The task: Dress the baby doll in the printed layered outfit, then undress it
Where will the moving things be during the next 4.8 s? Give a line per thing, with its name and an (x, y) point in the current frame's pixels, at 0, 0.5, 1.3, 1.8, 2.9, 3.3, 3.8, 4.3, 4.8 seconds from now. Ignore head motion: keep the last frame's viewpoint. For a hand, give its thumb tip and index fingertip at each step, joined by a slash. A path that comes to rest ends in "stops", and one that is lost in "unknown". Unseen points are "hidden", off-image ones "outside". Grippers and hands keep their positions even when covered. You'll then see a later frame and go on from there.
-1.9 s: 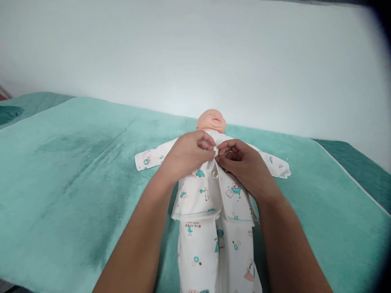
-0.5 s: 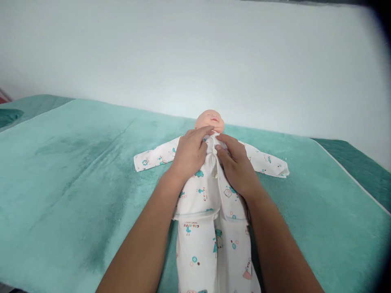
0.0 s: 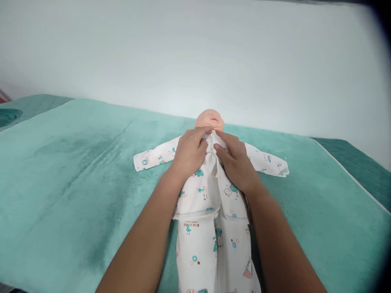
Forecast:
white baby shirt with teal print: (212, 177) (212, 177) (213, 176) (210, 172) (213, 181) (213, 182) (213, 183) stops
left hand: (203, 141)/(216, 131) (204, 140)/(216, 135) (206, 137)/(214, 133) (217, 170)/(213, 178) (218, 176)/(211, 179) (219, 176)/(215, 176) (221, 175)/(218, 177) (222, 175)/(220, 172) (219, 176)/(216, 172)
right hand: (217, 146)/(213, 133) (219, 143)/(215, 139) (234, 139)/(229, 145) (217, 182)/(230, 193) (221, 176)/(233, 185) (221, 171)/(230, 188) (220, 171)/(229, 188) (223, 168)/(228, 187) (219, 181)/(222, 182)

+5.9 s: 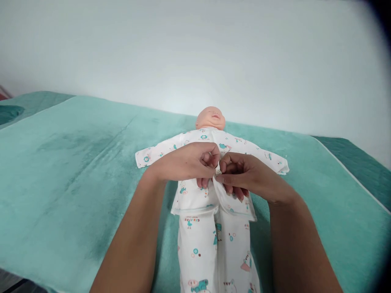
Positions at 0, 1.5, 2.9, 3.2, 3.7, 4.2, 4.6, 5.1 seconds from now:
white baby shirt with teal print: (213, 182) (213, 175) (209, 164) (212, 162) stops
white baby pants with teal print: (216, 254) (216, 254) (216, 254) (219, 246) (214, 226) (212, 235) (212, 231) (214, 243)
left hand: (211, 175)/(215, 169) (222, 148)/(222, 153) (206, 180)/(209, 189) (185, 280)/(192, 273) outside outside outside (199, 248)/(211, 229)
right hand: (217, 180)/(226, 177) (258, 147)/(267, 165) (223, 167)/(224, 150) (237, 272)/(237, 234) outside outside outside (239, 233)/(252, 192)

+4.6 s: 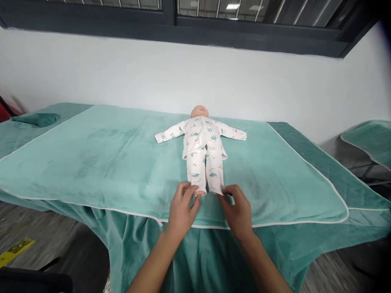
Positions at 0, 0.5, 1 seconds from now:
white baby pants with teal print: (205, 171) (208, 177) (208, 184)
left hand: (196, 197)/(200, 189) (198, 156)/(203, 150) (166, 141)/(164, 130)
right hand: (221, 194)/(222, 194) (215, 151)/(221, 140) (238, 139)/(243, 132)

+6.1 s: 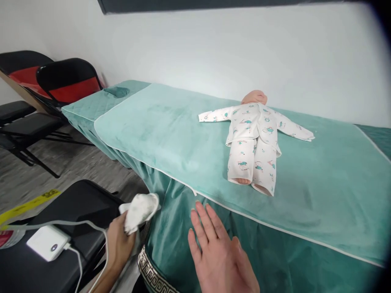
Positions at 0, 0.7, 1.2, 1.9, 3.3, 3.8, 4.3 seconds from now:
crumpled cream garment with green print: hidden (198, 213) (219, 201) (271, 195) (251, 236) (234, 226) (333, 161)
right hand: (238, 226)/(210, 207) (253, 244)/(226, 208) (285, 257)/(250, 206) (378, 271)/(318, 198) (292, 258)/(262, 219) (219, 253)/(242, 209) (318, 172)/(360, 146)

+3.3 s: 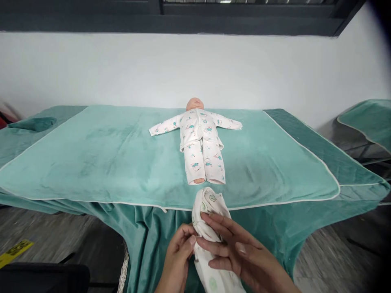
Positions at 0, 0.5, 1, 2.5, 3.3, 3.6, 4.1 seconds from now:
crumpled cream garment with green print: (213, 236) (201, 233) (249, 146) (253, 148) stops
left hand: (196, 234)/(197, 239) (192, 218)/(192, 215) (189, 215)/(189, 200) (202, 139)/(203, 132) (192, 109)/(197, 107) stops
right hand: (234, 242)/(213, 217) (194, 269)/(202, 213) (242, 157)/(255, 132) (247, 151)/(254, 139) (197, 108)/(196, 107) stops

